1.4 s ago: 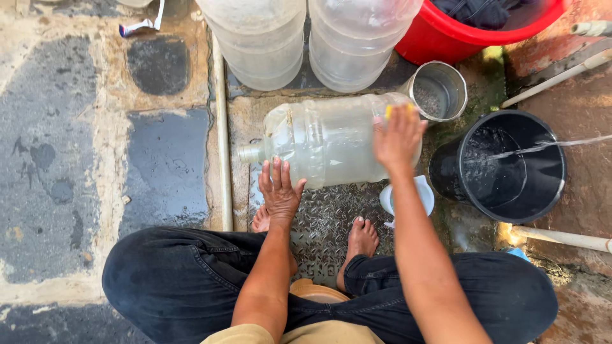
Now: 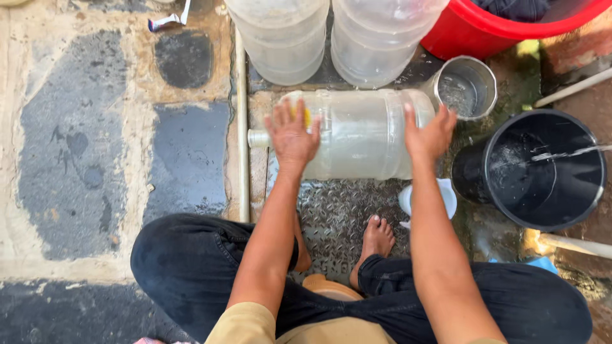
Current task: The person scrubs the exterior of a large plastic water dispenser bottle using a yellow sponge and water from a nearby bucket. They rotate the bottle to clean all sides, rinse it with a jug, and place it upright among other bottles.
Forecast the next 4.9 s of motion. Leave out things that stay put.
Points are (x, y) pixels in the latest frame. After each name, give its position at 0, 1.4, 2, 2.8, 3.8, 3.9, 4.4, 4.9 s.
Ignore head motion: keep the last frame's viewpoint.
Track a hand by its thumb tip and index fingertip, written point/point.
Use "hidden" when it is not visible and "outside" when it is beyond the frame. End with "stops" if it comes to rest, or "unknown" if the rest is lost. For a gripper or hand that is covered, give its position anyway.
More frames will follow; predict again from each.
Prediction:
large clear plastic water bottle: (349, 135) (337, 148) (333, 138) (335, 144) (334, 140) (338, 144) (338, 144) (332, 143)
yellow sponge: (301, 117) (309, 120) (382, 135) (312, 117) (283, 103) (302, 107) (315, 135) (309, 129)
left hand: (321, 119)/(304, 97) (325, 124)/(304, 104) (391, 146)/(380, 118) (324, 124)/(309, 103) (292, 109)/(282, 93) (311, 117)/(301, 96) (305, 141)/(303, 123) (299, 140)/(289, 120)
right hand: (409, 106)/(440, 102) (399, 127)/(412, 132) (386, 178)/(411, 173) (416, 140)/(430, 146) (397, 167)/(421, 160) (397, 168)/(419, 161) (365, 154)/(368, 143) (309, 134)/(308, 132)

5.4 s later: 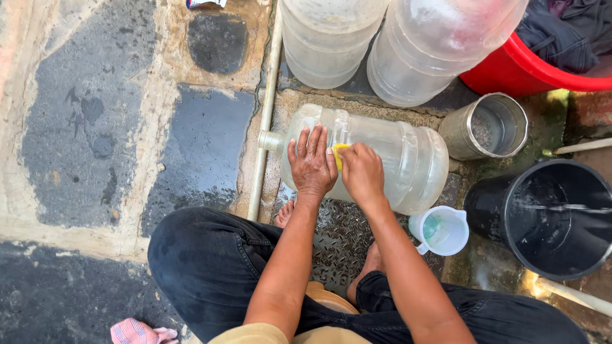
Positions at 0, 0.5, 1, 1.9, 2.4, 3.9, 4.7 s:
large clear plastic water bottle: (361, 158) (361, 156) (364, 154) (377, 160) (376, 159) (380, 139) (385, 155)
yellow sponge: (341, 155) (340, 153) (431, 137) (403, 152) (352, 143) (442, 144) (401, 144)
left hand: (329, 149)/(323, 126) (330, 145)/(324, 124) (329, 152)/(324, 130) (361, 172)/(350, 156) (349, 196)/(337, 178) (352, 138)/(344, 116) (359, 195)/(352, 181)
right hand: (343, 154)/(340, 151) (342, 146)/(341, 144) (395, 148)/(421, 135) (379, 177)/(399, 156) (335, 177)/(347, 153) (401, 152)/(428, 135) (368, 168)/(387, 142)

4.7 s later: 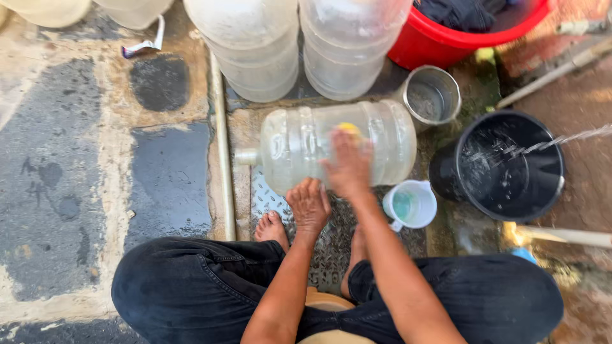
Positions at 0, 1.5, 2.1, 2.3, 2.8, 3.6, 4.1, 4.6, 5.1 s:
large clear plastic water bottle: (337, 146) (335, 143) (335, 149) (332, 150) (323, 150) (335, 153) stops
yellow sponge: (348, 133) (369, 133) (398, 123) (392, 126) (332, 132) (380, 131) (347, 133) (367, 130) (384, 129)
left hand: (323, 190)/(313, 177) (319, 136)/(309, 113) (322, 201)/(309, 185) (315, 169)/(304, 157) (292, 165)/(280, 146) (316, 197)/(302, 185) (314, 151)/(300, 132) (316, 200)/(300, 187) (310, 158)/(295, 142)
right hand: (323, 162)/(335, 134) (347, 150)/(367, 126) (372, 135)/(390, 115) (362, 143)/(381, 122) (315, 160)/(328, 133) (358, 144)/(377, 122) (326, 152)/(347, 131) (337, 145)/(368, 123) (363, 143)/(386, 125)

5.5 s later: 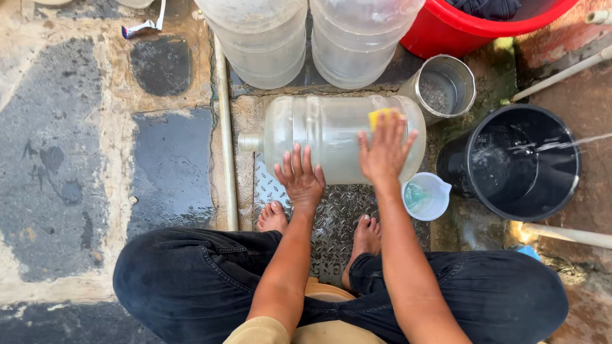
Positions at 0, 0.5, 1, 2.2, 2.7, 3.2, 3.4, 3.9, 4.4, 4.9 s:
large clear plastic water bottle: (342, 140) (344, 141) (346, 138) (342, 144) (345, 143) (328, 127) (332, 130) (328, 141) (331, 147) (333, 144)
yellow sponge: (383, 118) (379, 121) (348, 131) (315, 127) (299, 109) (340, 110) (346, 117) (345, 116) (338, 115) (290, 109)
left hand: (317, 163)/(306, 147) (321, 185)/(307, 170) (353, 152)/(344, 123) (332, 146)/(319, 120) (325, 126)/(299, 104) (352, 132)/(338, 105) (354, 137)/(343, 112) (351, 145)/(344, 115) (360, 134)/(337, 108) (321, 119)/(295, 101)
right hand: (360, 133)/(384, 113) (356, 135)/(377, 113) (393, 129)/(426, 117) (400, 116)/(430, 119) (407, 151)/(428, 149) (437, 180)/(429, 178) (431, 180)/(423, 177) (334, 136)/(332, 131) (394, 140)/(411, 142) (394, 166)/(415, 164)

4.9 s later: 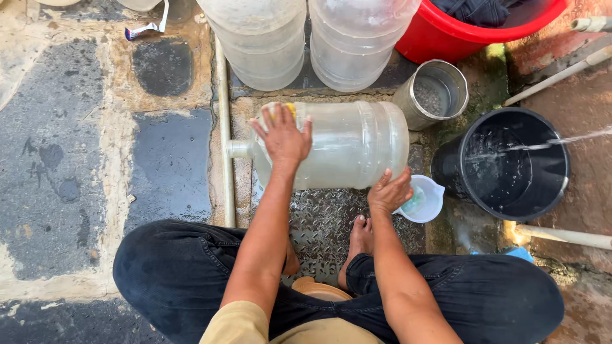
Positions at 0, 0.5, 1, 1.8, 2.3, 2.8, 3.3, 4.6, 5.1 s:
large clear plastic water bottle: (329, 145) (332, 150) (319, 146) (320, 151) (316, 158) (316, 156) (313, 152) (332, 134) (327, 133)
yellow sponge: (286, 111) (361, 143) (332, 123) (309, 121) (292, 125) (304, 124) (348, 122) (245, 110) (263, 92)
left hand: (316, 120)/(291, 103) (363, 167)/(361, 138) (349, 149)/(335, 122) (331, 131)/(302, 108) (316, 135)/(295, 121) (322, 136)/(301, 120) (363, 134)/(340, 113) (248, 122)/(243, 107) (264, 96)/(260, 92)
right hand: (388, 168)/(409, 165) (429, 190)/(416, 185) (336, 134)/(337, 129) (378, 174)/(399, 169) (381, 132)/(393, 141) (386, 136)/(389, 145) (387, 146)/(389, 152) (398, 142)/(404, 134) (393, 129)/(405, 133)

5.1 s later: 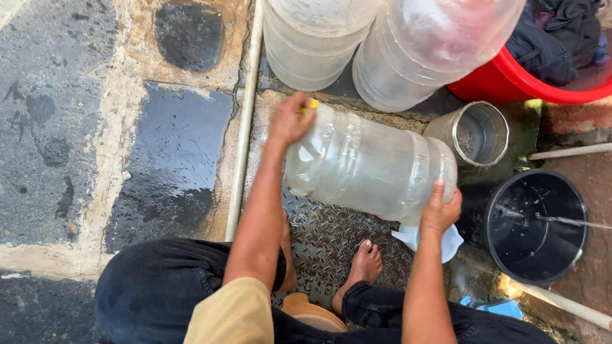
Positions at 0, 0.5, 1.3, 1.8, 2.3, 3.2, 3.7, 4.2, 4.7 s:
large clear plastic water bottle: (368, 165) (366, 181) (369, 187) (362, 183) (362, 186) (374, 193) (370, 176) (367, 180) (364, 183)
yellow sponge: (309, 106) (337, 137) (363, 156) (373, 151) (358, 147) (370, 173) (399, 158) (324, 124) (322, 127)
left hand: (309, 110)/(305, 105) (378, 165)/(359, 136) (396, 190)/(382, 158) (397, 190)/(395, 159) (400, 181)/(380, 146) (376, 213)/(380, 182) (418, 201)/(410, 164) (368, 150)/(339, 125) (355, 151)/(333, 125)
right hand: (439, 179)/(448, 182) (431, 206)/(445, 207) (441, 235)/(432, 227) (406, 183)/(404, 172) (422, 207)/(437, 206) (436, 177)/(462, 183) (428, 205)/(447, 209) (428, 205)/(450, 204) (424, 213)/(445, 209)

